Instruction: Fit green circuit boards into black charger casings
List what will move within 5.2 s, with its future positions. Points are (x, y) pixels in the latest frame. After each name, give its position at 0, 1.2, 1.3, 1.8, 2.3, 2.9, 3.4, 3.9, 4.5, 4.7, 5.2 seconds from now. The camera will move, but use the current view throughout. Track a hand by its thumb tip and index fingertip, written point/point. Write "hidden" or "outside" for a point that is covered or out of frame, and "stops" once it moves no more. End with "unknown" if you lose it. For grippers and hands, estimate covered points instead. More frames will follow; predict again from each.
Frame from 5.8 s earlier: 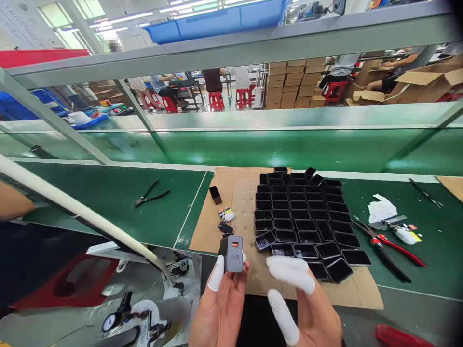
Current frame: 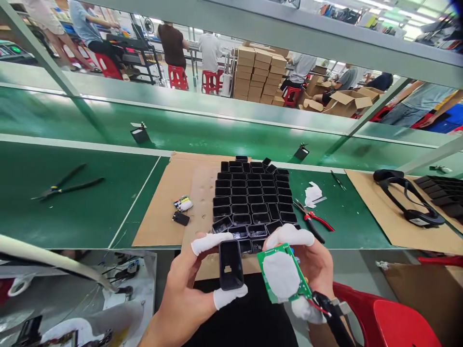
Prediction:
black charger casing: (231, 265) (228, 272) (230, 273) (229, 275) (228, 273) (230, 274) (231, 275) (235, 276) (234, 281) stops
green circuit board with plug cover: (283, 274) (255, 294) (253, 293) (244, 284) (241, 281) (242, 280) (241, 278) (257, 281) (249, 287) (246, 288) (244, 286)
left hand: (241, 282)/(224, 238) (236, 275)/(222, 238) (237, 278)/(223, 240) (243, 285)/(227, 242) (248, 296)/(228, 244) (252, 297)/(227, 248) (248, 292)/(229, 247) (249, 289)/(230, 248) (249, 293)/(234, 250) (247, 296)/(234, 253) (254, 308)/(233, 251)
right hand: (297, 304)/(280, 243) outside/(259, 265) outside/(258, 266) (235, 316)/(248, 261) (231, 310)/(245, 257) (232, 302)/(245, 254) (232, 297)/(244, 255) (253, 319)/(264, 255) (244, 312)/(255, 261) (242, 310)/(252, 261) (241, 306)/(248, 259)

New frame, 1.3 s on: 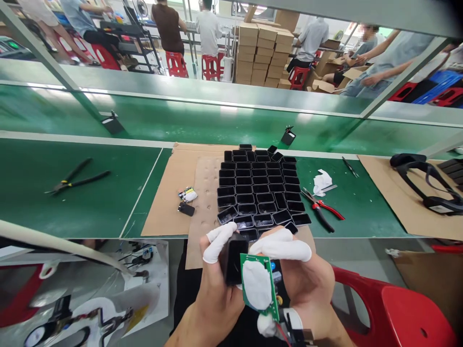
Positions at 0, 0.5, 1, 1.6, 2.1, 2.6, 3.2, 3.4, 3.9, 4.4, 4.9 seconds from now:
green circuit board with plug cover: (259, 285) (249, 275) (246, 272) (247, 271) (246, 269) (263, 272) (254, 278) (252, 279) (250, 277) (249, 275) (247, 271)
left hand: (243, 267)/(226, 230) (249, 274)/(231, 233) (254, 285)/(233, 234) (258, 285)/(231, 238) (254, 280)/(234, 237) (255, 277)/(234, 238) (255, 282)/(239, 241) (253, 284)/(239, 243) (260, 297)/(237, 241) (259, 290)/(238, 242) (260, 288)/(238, 242)
right hand: (252, 342)/(264, 258) (241, 306)/(254, 253) (236, 300)/(249, 249) (237, 292)/(250, 245) (238, 287)/(249, 246) (259, 311)/(270, 246) (250, 302)/(261, 253) (248, 300)/(258, 253) (247, 296)/(254, 250) (245, 289)/(252, 250) (242, 287)/(250, 249)

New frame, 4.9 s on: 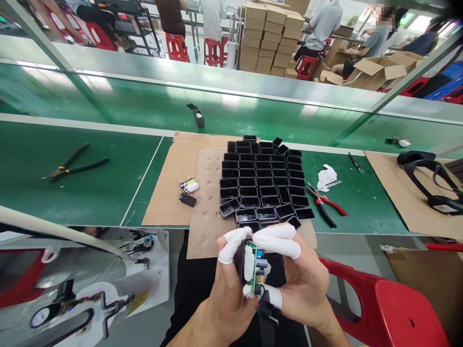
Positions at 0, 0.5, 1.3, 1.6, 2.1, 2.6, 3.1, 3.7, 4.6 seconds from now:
green circuit board with plug cover: (253, 265) (250, 261) (253, 262) (251, 259) (251, 260) (250, 253) (251, 253) (250, 254) (274, 265)
right hand: (247, 280)/(257, 243) (244, 280)/(254, 240) (251, 278)/(254, 239) (245, 274)/(249, 239) (240, 285)/(250, 236) (248, 280)/(253, 235) (247, 277)/(244, 237) (247, 272)/(242, 238) (276, 301)/(277, 237)

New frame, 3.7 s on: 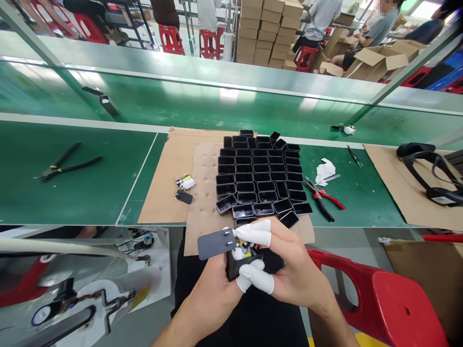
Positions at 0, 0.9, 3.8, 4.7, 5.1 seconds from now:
black charger casing: (241, 265) (229, 254) (229, 258) (267, 264) (255, 267)
green circuit board with plug cover: (244, 251) (267, 263) (231, 257) (246, 260) (249, 263)
left hand: (258, 265)/(253, 242) (237, 249)/(231, 230) (246, 264)/(236, 234) (228, 272)/(226, 245) (235, 279)/(235, 245)
right hand: (241, 268)/(236, 234) (269, 299)/(271, 233) (232, 303)/(237, 242) (248, 286)/(247, 278) (246, 282)/(255, 277)

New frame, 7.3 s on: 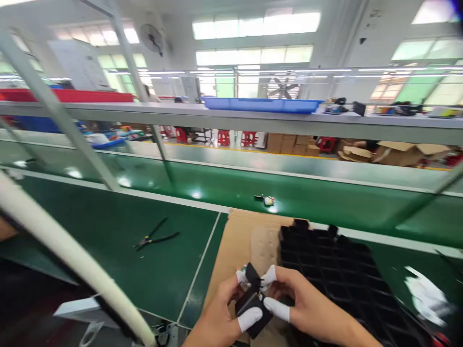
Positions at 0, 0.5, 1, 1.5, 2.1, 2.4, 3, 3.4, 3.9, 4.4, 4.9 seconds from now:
black charger casing: (253, 312) (234, 277) (220, 252) (216, 257) (205, 278) (205, 276) (265, 340) outside outside outside outside
green circuit board with plug cover: (259, 292) (243, 263) (231, 242) (241, 242) (232, 235) stops
green circuit board with plug cover: (269, 201) (269, 201) (269, 201) (269, 201) (269, 201) (230, 194) outside outside outside outside outside

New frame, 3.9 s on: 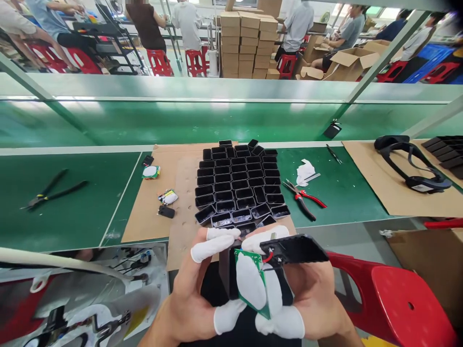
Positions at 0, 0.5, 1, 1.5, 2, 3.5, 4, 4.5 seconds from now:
black charger casing: (230, 273) (206, 270) (202, 265) (197, 263) (201, 262) (184, 269) (193, 268) (200, 257)
green circuit board with plug cover: (252, 281) (232, 274) (228, 270) (225, 268) (235, 278) hidden hidden hidden
left hand: (241, 306)/(225, 242) (225, 298)/(205, 241) (221, 297)/(200, 238) (217, 293)/(196, 236) (213, 289)/(195, 236) (82, 254)/(91, 232) (206, 315)/(206, 241) (207, 295)/(191, 236)
right hand: (251, 334)/(254, 252) (219, 303)/(219, 256) (209, 295)/(211, 242) (202, 301)/(206, 243) (207, 310)/(214, 238) unknown

